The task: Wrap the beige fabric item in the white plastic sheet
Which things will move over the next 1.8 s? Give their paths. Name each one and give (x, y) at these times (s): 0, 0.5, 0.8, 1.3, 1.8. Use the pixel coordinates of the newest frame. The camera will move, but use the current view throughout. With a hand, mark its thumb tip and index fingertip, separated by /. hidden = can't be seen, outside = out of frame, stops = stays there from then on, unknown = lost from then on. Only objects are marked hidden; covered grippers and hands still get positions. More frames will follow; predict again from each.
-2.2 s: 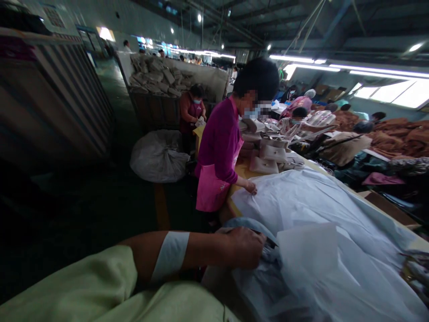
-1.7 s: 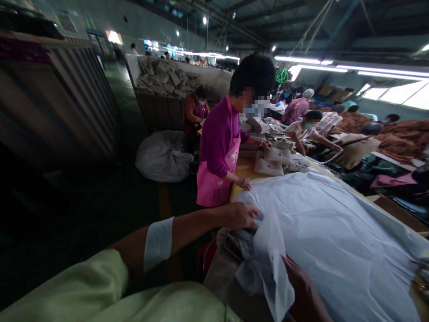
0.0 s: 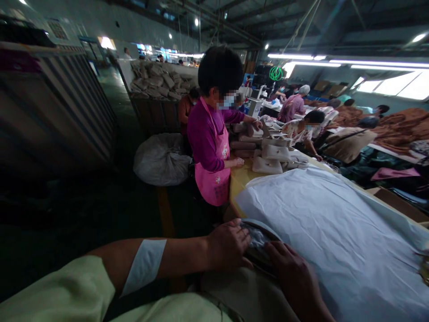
left hand: (255, 270)/(249, 239) (253, 264)/(238, 242) (251, 268)/(243, 246) (245, 236)/(245, 221) (236, 234)/(243, 228)
right hand: (277, 259)/(261, 248) (280, 250)/(270, 253) (279, 257)/(271, 264) (280, 251)/(279, 241) (283, 279)/(270, 261)

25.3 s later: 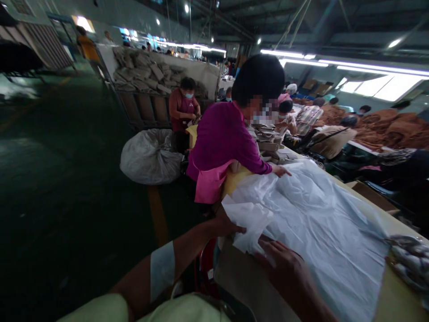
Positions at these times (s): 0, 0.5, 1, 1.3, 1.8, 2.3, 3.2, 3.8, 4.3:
beige handbag: (245, 282) (249, 286) (263, 295) (264, 288) (260, 291) (260, 289) (263, 292) (256, 293) (257, 288)
white wrapping sheet: (249, 219) (247, 227) (270, 250) (268, 251) (268, 248) (269, 246) hidden hidden hidden
right hand: (262, 255)/(253, 245) (271, 257)/(265, 265) (276, 248)/(270, 248) (276, 249)/(266, 248) (267, 242)/(264, 246) (269, 245)/(262, 245) (264, 244)/(260, 245) (261, 243)/(258, 249) (261, 243)/(256, 244)

